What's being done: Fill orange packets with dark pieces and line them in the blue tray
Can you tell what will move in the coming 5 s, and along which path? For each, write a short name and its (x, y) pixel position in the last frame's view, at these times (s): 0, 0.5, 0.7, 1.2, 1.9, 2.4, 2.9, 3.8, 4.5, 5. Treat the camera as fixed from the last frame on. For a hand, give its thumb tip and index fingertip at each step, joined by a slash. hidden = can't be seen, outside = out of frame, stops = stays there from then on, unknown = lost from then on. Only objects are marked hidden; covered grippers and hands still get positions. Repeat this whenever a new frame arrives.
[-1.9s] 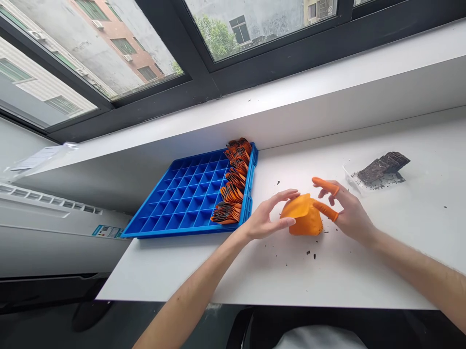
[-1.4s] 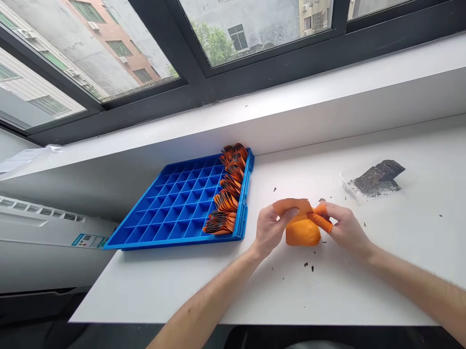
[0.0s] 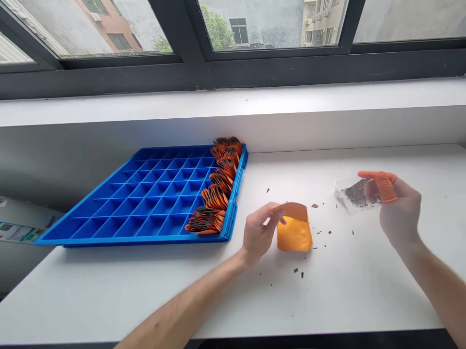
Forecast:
orange packet: (293, 212) (303, 224) (306, 226) (303, 222) (302, 218) (303, 219) (307, 219) (310, 223) (311, 225) (312, 226)
flat dark piece: hidden hidden hidden (361, 191) (359, 190) (317, 215) (310, 221) (317, 227) (318, 228) (322, 227)
left hand: (283, 210)/(289, 214) (293, 222)/(294, 224) (295, 224)/(295, 228) (295, 224)/(292, 231) (293, 223)/(286, 233) (297, 224)/(292, 232) (297, 224)/(293, 229) (299, 226)/(297, 230) (301, 229)/(298, 232) (301, 230)/(299, 233)
right hand: (374, 177)/(358, 181) (346, 214)/(333, 216) (344, 223)/(331, 223) (372, 198)/(374, 203) (361, 184)/(372, 194) (346, 210)/(351, 214) (340, 220)/(341, 232) (347, 227)/(345, 235) (344, 229)/(346, 234) (352, 224)/(348, 230)

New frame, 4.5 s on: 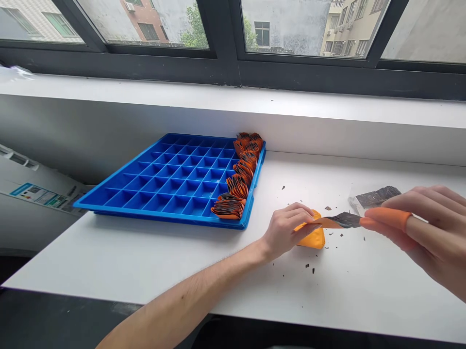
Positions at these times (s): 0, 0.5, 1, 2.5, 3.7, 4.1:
orange packet: (328, 223) (329, 224) (327, 225) (314, 220) (320, 246) (221, 134)
left hand: (320, 224)/(315, 228) (320, 225)/(316, 228) (321, 226)/(318, 230) (312, 220)/(322, 216) (323, 235)/(316, 242) (212, 124)/(217, 129)
right hand: (374, 222)/(373, 228) (380, 219)/(376, 225) (357, 216)/(359, 224) (336, 236)/(321, 218) (325, 227)/(321, 236) (337, 232)/(323, 228)

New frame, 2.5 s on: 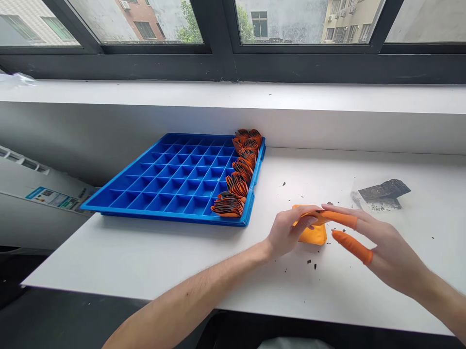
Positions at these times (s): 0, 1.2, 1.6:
orange packet: (315, 216) (321, 243) (216, 131)
left hand: (312, 216)/(324, 212) (324, 231)/(317, 238) (206, 120)/(212, 125)
right hand: (337, 233)/(322, 215) (326, 223)/(322, 232) (339, 228)/(324, 224)

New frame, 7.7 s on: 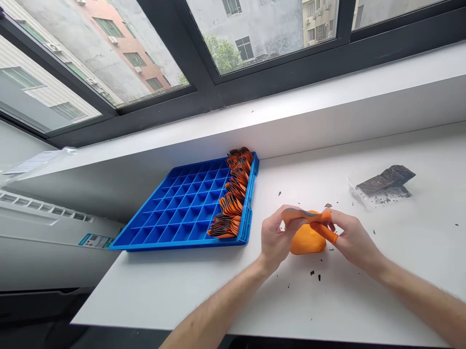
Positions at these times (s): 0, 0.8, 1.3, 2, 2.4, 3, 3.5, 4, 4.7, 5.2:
orange packet: (302, 216) (301, 221) (307, 224) (310, 223) (306, 224) (311, 228) (307, 226) (307, 228) (301, 227) (306, 221)
flat dark piece: hidden (372, 184) (370, 185) (354, 176) (301, 221) (302, 229) (299, 226) hidden hidden hidden
left hand: (306, 218)/(307, 218) (298, 220)/(302, 222) (302, 224)/(306, 226) (303, 227)/(306, 226) (305, 228)/(306, 225) (309, 234)/(307, 232) (304, 231)/(310, 229) (304, 237)/(309, 230) (305, 235)/(310, 223) (290, 214)/(301, 221)
right hand: (314, 221)/(312, 227) (372, 169)/(378, 177) (365, 185)/(385, 190) (361, 172)/(377, 168) (314, 220)/(325, 215) (321, 223)/(324, 227) (323, 236)/(321, 244) (319, 246)/(315, 249) (312, 246)/(299, 228) (310, 224)/(310, 211)

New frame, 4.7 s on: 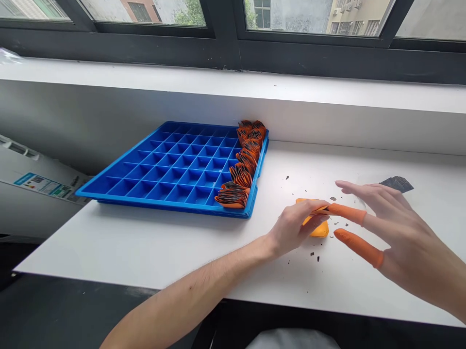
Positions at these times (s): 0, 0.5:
left hand: (326, 218)/(332, 208) (316, 196)/(318, 206)
right hand: (345, 226)/(331, 210) (339, 208)/(334, 198)

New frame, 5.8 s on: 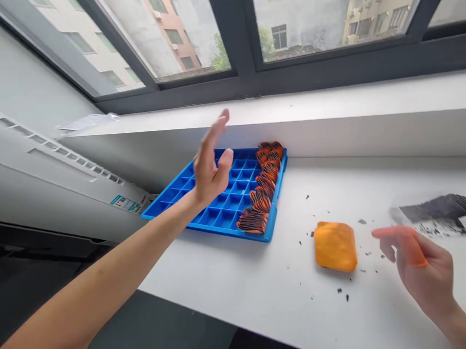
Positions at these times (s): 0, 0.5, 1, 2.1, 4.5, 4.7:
orange packet: (335, 245) (335, 245) (335, 247) (339, 226) (346, 237) (347, 238)
left hand: (236, 158)/(233, 128) (329, 269)/(337, 237) (324, 267)/(341, 236) (344, 230)/(337, 229) (345, 242)/(346, 244) (344, 242)/(345, 245)
right hand: (393, 227)/(375, 236) (388, 228)/(367, 239) (387, 235)/(362, 241) (362, 236)/(352, 241) (424, 213)/(450, 223) (424, 219)/(453, 230)

